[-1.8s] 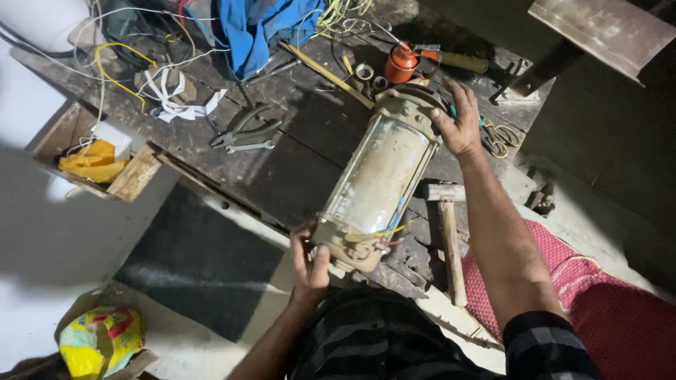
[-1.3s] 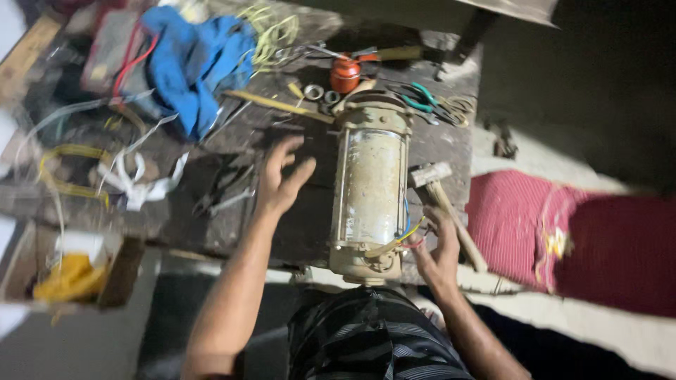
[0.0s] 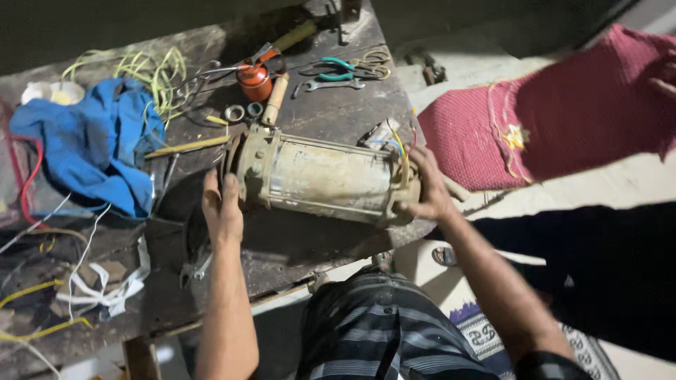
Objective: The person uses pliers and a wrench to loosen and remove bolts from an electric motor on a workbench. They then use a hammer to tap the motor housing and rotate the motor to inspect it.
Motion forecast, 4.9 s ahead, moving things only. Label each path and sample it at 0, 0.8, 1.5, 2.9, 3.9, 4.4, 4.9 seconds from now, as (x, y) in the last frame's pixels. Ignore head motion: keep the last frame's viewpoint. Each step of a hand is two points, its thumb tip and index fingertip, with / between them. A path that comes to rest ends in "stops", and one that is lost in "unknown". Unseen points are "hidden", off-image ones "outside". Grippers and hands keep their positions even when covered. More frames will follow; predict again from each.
beige cylindrical electric motor: (323, 177) (327, 181) (347, 172) (298, 179) (297, 174) (300, 176) (293, 180)
wooden-handled hammer: (407, 154) (431, 144) (448, 137) (562, 143) (468, 180) (457, 214) (428, 233)
left hand: (233, 179)/(226, 167) (236, 195)/(231, 183) (248, 164)/(237, 157) (212, 161)/(213, 163) (202, 176)/(203, 165) (207, 174)/(207, 164) (202, 165)/(207, 166)
right hand: (400, 205)/(409, 150) (423, 178)/(420, 156) (461, 164)/(468, 139) (512, 154)/(519, 150) (442, 203)/(451, 179) (439, 218)/(447, 212) (413, 247)/(429, 223)

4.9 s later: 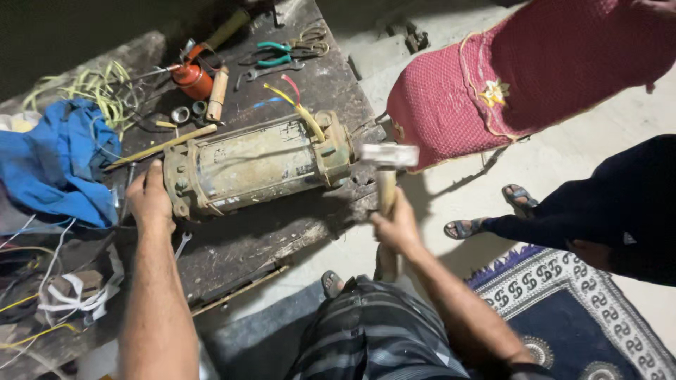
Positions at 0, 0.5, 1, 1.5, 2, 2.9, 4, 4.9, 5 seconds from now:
beige cylindrical electric motor: (255, 165) (252, 160) (254, 157) (255, 156) (225, 161) (275, 152) (268, 159) (260, 162) (254, 160)
wooden-handled hammer: (388, 192) (387, 194) (399, 204) (380, 204) (373, 236) (401, 227) (410, 226) (404, 229) (399, 228)
left hand: (156, 161)/(165, 163) (151, 161)/(160, 166) (155, 157)/(165, 160) (156, 157)/(165, 159) (129, 165)/(138, 163) (169, 153)/(169, 148) (168, 188)/(172, 187) (177, 183)/(156, 173) (172, 186)/(157, 172)
right hand: (380, 210)/(393, 183) (378, 217)/(386, 195) (385, 216)/(393, 204) (375, 211)/(401, 195) (364, 256)/(372, 237) (378, 236)/(386, 230) (391, 239)/(399, 235) (385, 239)/(395, 232) (381, 240)/(391, 230)

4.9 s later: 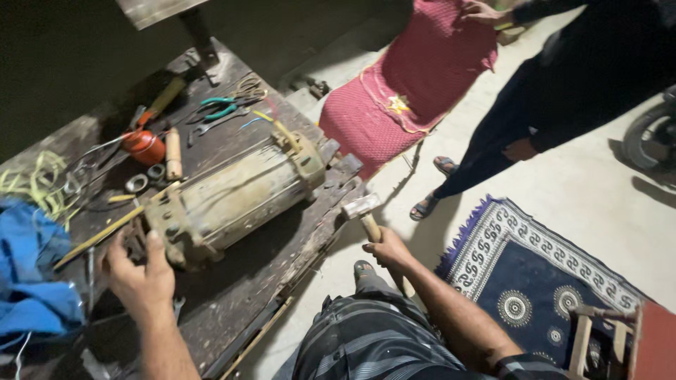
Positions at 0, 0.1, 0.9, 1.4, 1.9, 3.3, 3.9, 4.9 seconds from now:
beige cylindrical electric motor: (235, 197) (228, 198) (230, 234) (230, 241) (234, 240) (246, 214) (249, 217) (252, 212)
wooden-handled hammer: (376, 234) (372, 235) (362, 155) (352, 151) (364, 145) (323, 156) stops
left hand: (156, 236)/(129, 232) (150, 240)/(128, 232) (120, 240)/(130, 249) (125, 246)/(134, 251) (131, 246)/(135, 254) (147, 231)/(148, 233) (158, 262)/(147, 250) (150, 252)/(149, 244)
right hand: (363, 246)/(369, 238) (360, 248)/(366, 237) (361, 149)/(352, 148) (358, 164)/(344, 151) (370, 160)/(359, 152) (297, 187)/(296, 153) (298, 181)/(295, 154) (281, 143)/(278, 139)

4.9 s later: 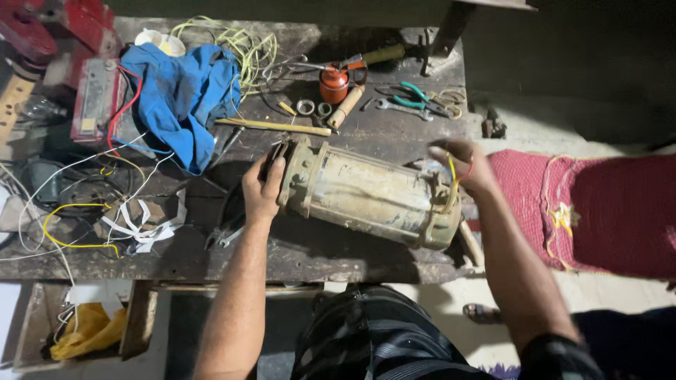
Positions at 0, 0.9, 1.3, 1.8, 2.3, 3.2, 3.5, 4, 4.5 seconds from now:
beige cylindrical electric motor: (368, 193) (371, 195) (369, 196) (357, 177) (356, 175) (347, 182) (346, 186) stops
left hand: (279, 163)/(281, 153) (288, 164)/(282, 156) (285, 162)/(284, 158) (278, 151)/(280, 146) (280, 149)/(280, 144) (273, 153)/(273, 144) (273, 154)/(273, 143) stops
right hand: (435, 153)/(434, 145) (360, 132)/(363, 121) (410, 114)/(414, 113) (523, 188)/(530, 179) (535, 223)/(540, 223) (531, 204)/(537, 209) (531, 199)/(535, 206) (532, 199)/(537, 204) (525, 194)/(531, 200)

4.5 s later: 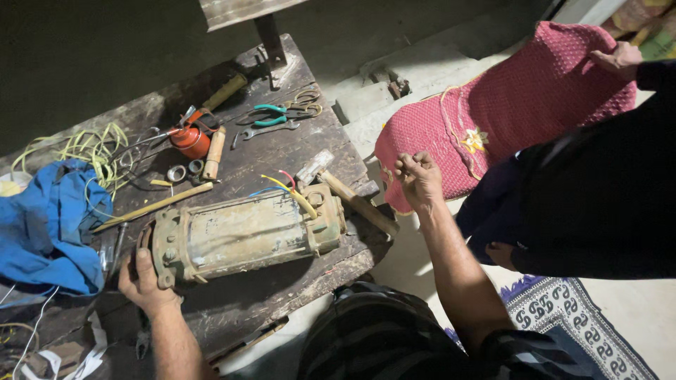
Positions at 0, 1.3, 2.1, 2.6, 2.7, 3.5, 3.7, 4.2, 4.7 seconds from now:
left hand: (142, 251)/(145, 239) (142, 252)/(143, 237) (138, 254)/(144, 238) (141, 256)/(143, 236) (139, 255)/(143, 237) (144, 252)/(146, 246) (145, 250)/(147, 240) (150, 247)/(152, 239) (160, 221)/(163, 224)
right hand: (407, 157)/(415, 158) (404, 153)/(409, 146) (531, 130)/(538, 129) (541, 133)/(552, 126) (550, 136)/(559, 129) (361, 141)/(365, 135) (422, 124)/(430, 125) (349, 150)/(346, 144) (321, 193)/(316, 168)

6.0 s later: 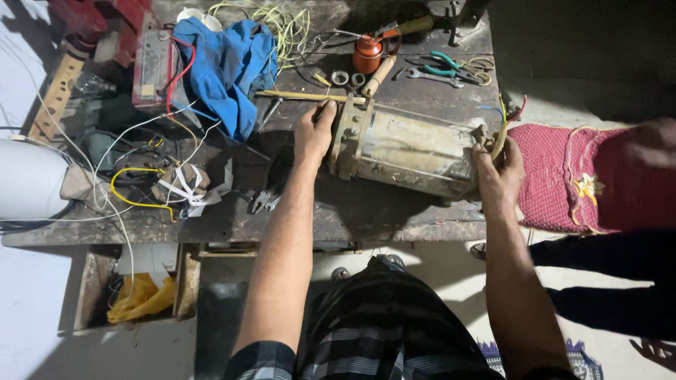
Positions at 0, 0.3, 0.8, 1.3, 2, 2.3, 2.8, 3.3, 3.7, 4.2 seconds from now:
beige cylindrical electric motor: (410, 150) (406, 141) (399, 157) (403, 137) (404, 139) (399, 140) (397, 143) (396, 141) (408, 155) (425, 181)
wooden-handled hammer: (502, 155) (502, 155) (491, 152) (480, 149) (486, 148) (495, 141) (493, 101) (492, 91) (491, 80) (491, 80)
left hand: (332, 103)/(330, 103) (325, 109)/(326, 108) (327, 189)/(306, 174) (356, 208)/(325, 193) (384, 211)/(328, 196) (380, 202)/(321, 197) (383, 200)/(322, 200) (385, 192)/(322, 192) (371, 193)/(315, 173) (363, 199)/(322, 164)
right hand: (478, 147)/(495, 132) (469, 152)/(507, 132) (469, 123)/(478, 96) (474, 122)/(489, 106) (474, 96)/(471, 84) (458, 143)/(469, 118) (459, 97)/(470, 88) (435, 62)/(414, 72) (477, 101)/(461, 101) (523, 170)/(500, 155)

